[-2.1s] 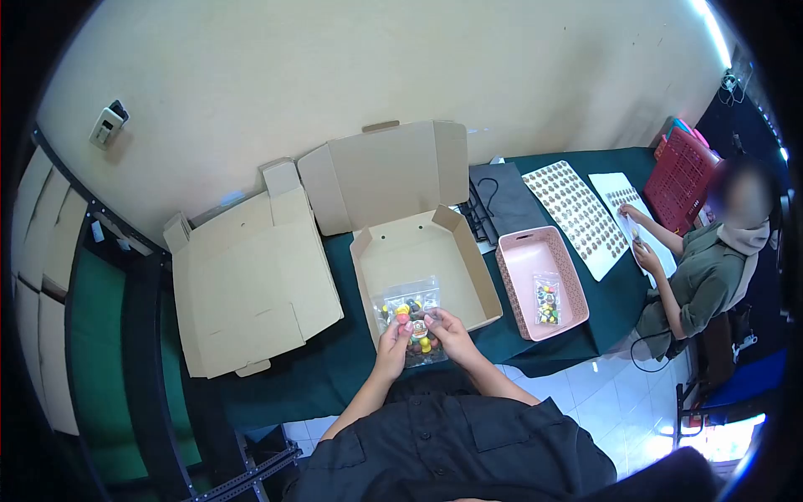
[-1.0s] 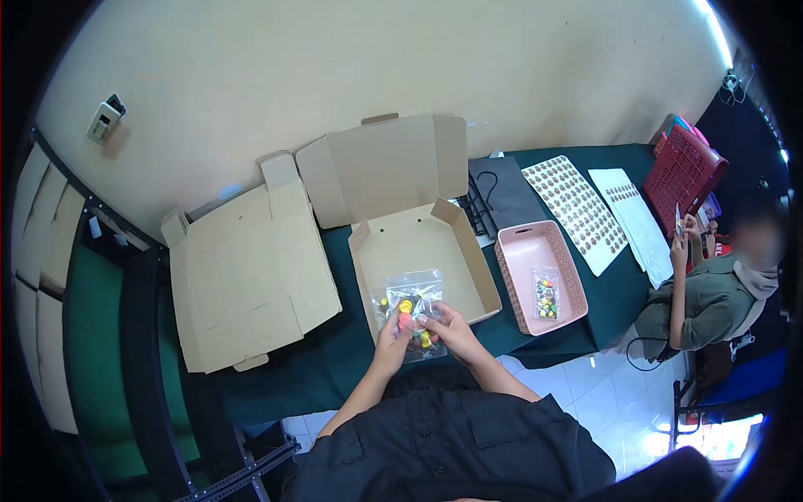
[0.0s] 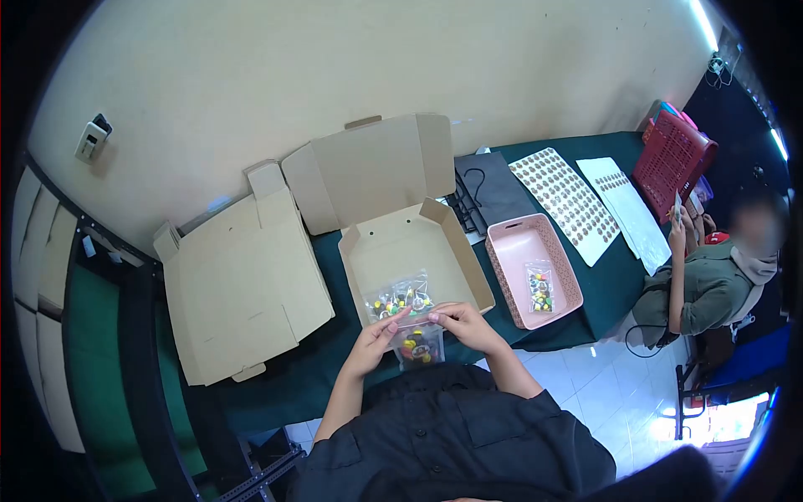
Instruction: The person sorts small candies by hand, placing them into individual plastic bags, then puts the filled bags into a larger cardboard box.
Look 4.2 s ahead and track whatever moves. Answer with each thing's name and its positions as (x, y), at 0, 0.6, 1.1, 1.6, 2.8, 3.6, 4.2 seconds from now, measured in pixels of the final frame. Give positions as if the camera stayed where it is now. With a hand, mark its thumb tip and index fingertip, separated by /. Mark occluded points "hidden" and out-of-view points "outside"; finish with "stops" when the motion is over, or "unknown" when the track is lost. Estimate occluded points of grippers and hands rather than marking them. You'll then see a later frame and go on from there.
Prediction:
clear zip bag of colorful candies: (419, 344) (414, 320) (416, 328) (414, 321) (407, 322) (397, 343) (402, 319)
left hand: (401, 328)/(409, 315) (412, 326)/(407, 309) (394, 319)/(397, 309) (424, 331)/(409, 299) (420, 338)/(407, 311) (378, 318)/(385, 315) (415, 338)/(394, 305)
right hand: (434, 317)/(426, 321) (423, 305)/(427, 288) (436, 304)/(425, 309) (424, 312)/(413, 300) (420, 312)/(410, 298) (411, 314)/(400, 317) (403, 316)/(398, 294)

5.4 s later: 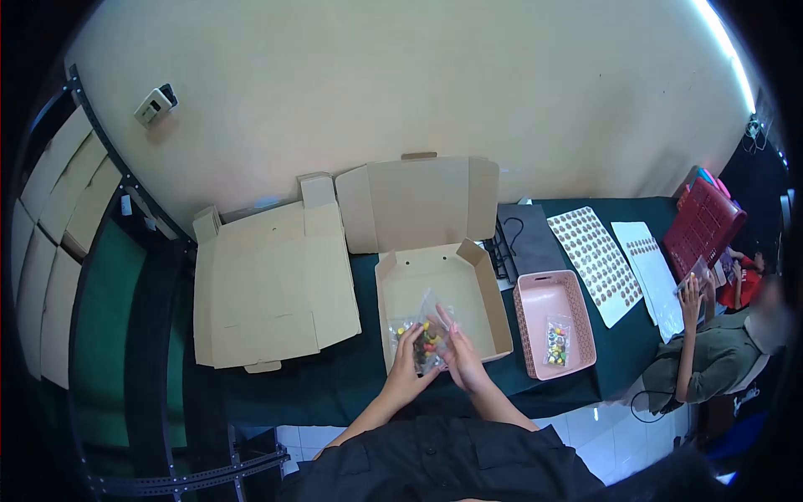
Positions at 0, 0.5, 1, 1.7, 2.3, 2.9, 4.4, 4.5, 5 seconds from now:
clear zip bag of colorful candies: (430, 339) (418, 346) (424, 348) (448, 332) (455, 334) stops
clear zip bag of colorful candies: (558, 343) (558, 343) (558, 343) (558, 343) (558, 343) (558, 341) (432, 346) (433, 352) (435, 356)
left hand: (438, 360)/(422, 330) (411, 345)/(411, 336) (428, 357)/(418, 336) (418, 362)/(421, 353) (422, 364)/(417, 356) (421, 364)/(420, 359) (437, 361)/(432, 347) (438, 364)/(434, 349) (433, 354)/(432, 344)
right hand: (457, 325)/(439, 313) (426, 346)/(426, 330) (430, 340)/(424, 338) (463, 335)/(470, 311) (503, 318)/(506, 309) (543, 338)/(553, 329) (442, 343)/(434, 339) stops

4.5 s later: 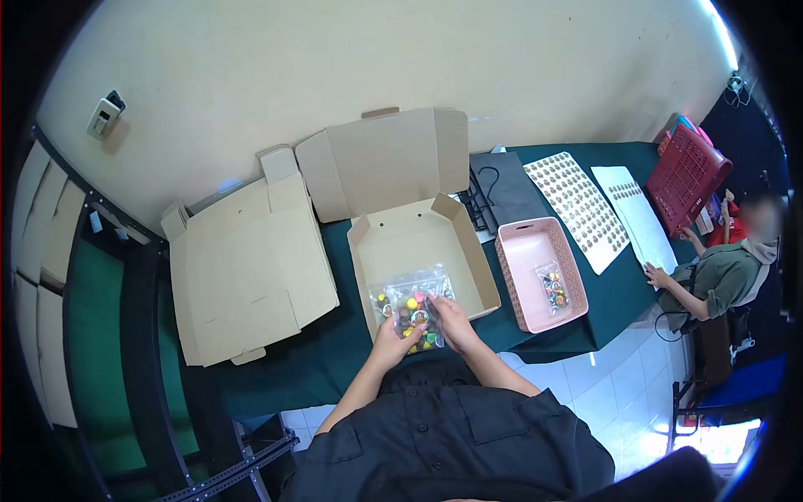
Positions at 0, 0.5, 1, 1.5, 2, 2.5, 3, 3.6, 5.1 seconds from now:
clear zip bag of colorful candies: (415, 316) (418, 320) (419, 314) (417, 330) (429, 304) (418, 318) (411, 321) (465, 287) (456, 288)
left hand: (423, 328)/(417, 312) (417, 318)/(414, 307) (421, 323)/(415, 305) (409, 315)/(406, 304) (389, 306)/(388, 288) (413, 318)/(414, 314) (373, 303)/(396, 301) (413, 316)/(412, 300) (415, 329)/(413, 321)
right hand: (429, 302)/(422, 299) (427, 305)/(418, 305) (421, 307)/(414, 306) (421, 313)/(416, 311) (442, 293)/(430, 288) (421, 308)/(422, 298) (426, 312)/(412, 317) (462, 280)/(475, 271) (452, 296)/(452, 288)

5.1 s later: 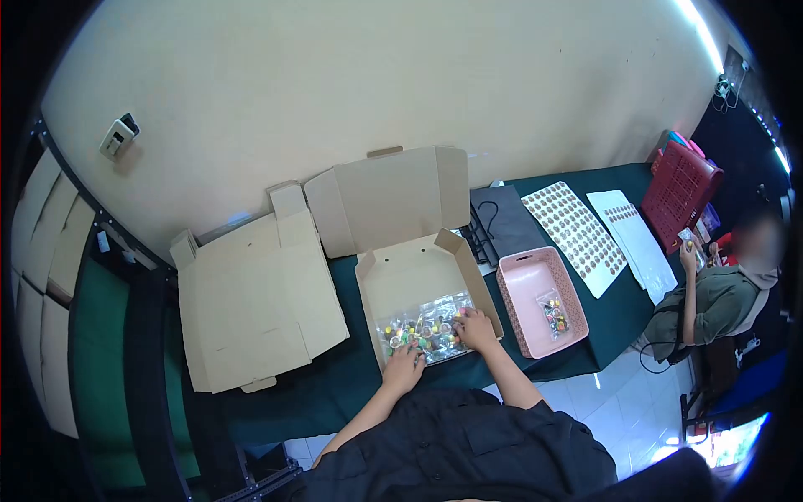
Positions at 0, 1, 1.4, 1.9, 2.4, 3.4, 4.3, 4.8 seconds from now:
clear zip bag of colorful candies: (553, 316) (557, 318) (540, 315) (491, 291) (472, 312) (474, 312) (466, 323) (482, 325)
left hand: (421, 360)/(419, 352) (420, 359)/(417, 353) (419, 357)/(415, 348) (454, 332)/(452, 318) (458, 316)/(454, 307) (479, 330)/(461, 315) (450, 324)/(449, 317) (480, 343)/(465, 320)
right hand: (456, 327)/(455, 320) (541, 304)/(541, 295) (536, 325)/(556, 317) (489, 308)/(487, 297) (473, 316)/(464, 309) (475, 311)/(464, 311) (472, 318)/(458, 317) (483, 304)/(476, 298)

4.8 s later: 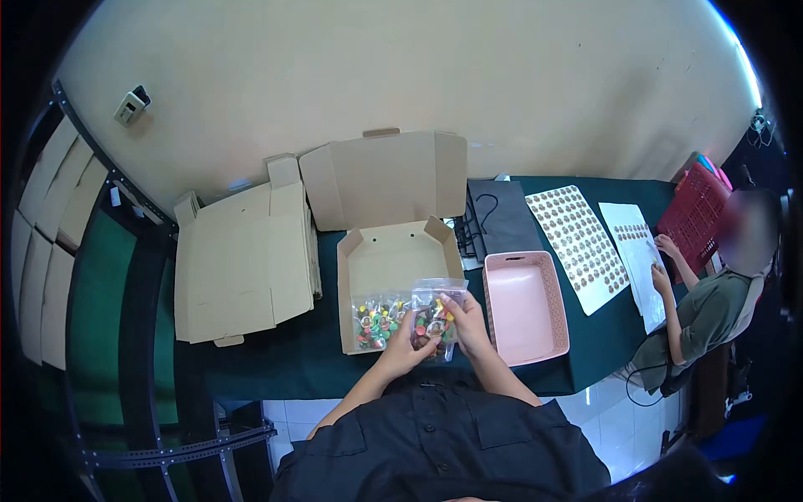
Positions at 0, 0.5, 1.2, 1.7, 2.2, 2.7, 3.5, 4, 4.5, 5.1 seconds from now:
clear zip bag of colorful candies: (435, 321) (429, 342) (416, 320) (418, 304) (416, 314) (416, 331) (414, 317) (413, 315) (432, 325) (432, 330)
left hand: (436, 339)/(426, 313) (403, 315)/(415, 311) (415, 318)/(420, 312) (379, 305)/(382, 289) (435, 327)/(413, 290) (403, 316)/(406, 311) (415, 328)/(403, 304) (398, 308)/(404, 301) (435, 341)/(430, 320) (405, 314)/(409, 318)
right hand: (443, 300)/(438, 292) (439, 311)/(427, 318) (424, 314)/(429, 292) (440, 297)/(428, 286) (431, 312)/(419, 290) (427, 310)/(421, 307) (416, 303)/(411, 294) (417, 308)/(411, 295) (440, 293)/(434, 297) (441, 314)/(435, 321)

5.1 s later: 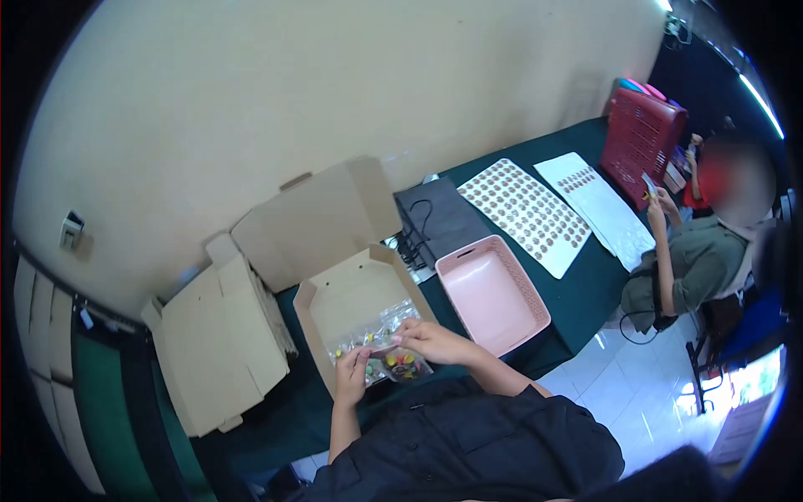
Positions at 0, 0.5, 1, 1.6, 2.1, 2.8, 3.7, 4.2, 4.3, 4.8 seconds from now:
clear zip bag of colorful candies: (397, 359) (376, 316) (374, 335) (358, 342) (366, 319) (339, 316) stops
left hand: (367, 352)/(374, 353) (356, 348)/(353, 334) (349, 351)/(337, 341) (359, 346)/(353, 339) (334, 344)/(320, 337) (364, 365)/(352, 362) (376, 371)/(363, 364) (378, 363)/(364, 348) (381, 361)/(371, 347) (382, 359)/(371, 347)
right hand: (398, 342)/(397, 348) (411, 314)/(404, 307) (407, 339)/(413, 339) (386, 353)/(382, 354) (389, 329)/(385, 326) (353, 339)/(347, 322) (351, 342)/(342, 326) (390, 340)/(383, 329) (395, 343)/(387, 332) (389, 352)/(376, 337)

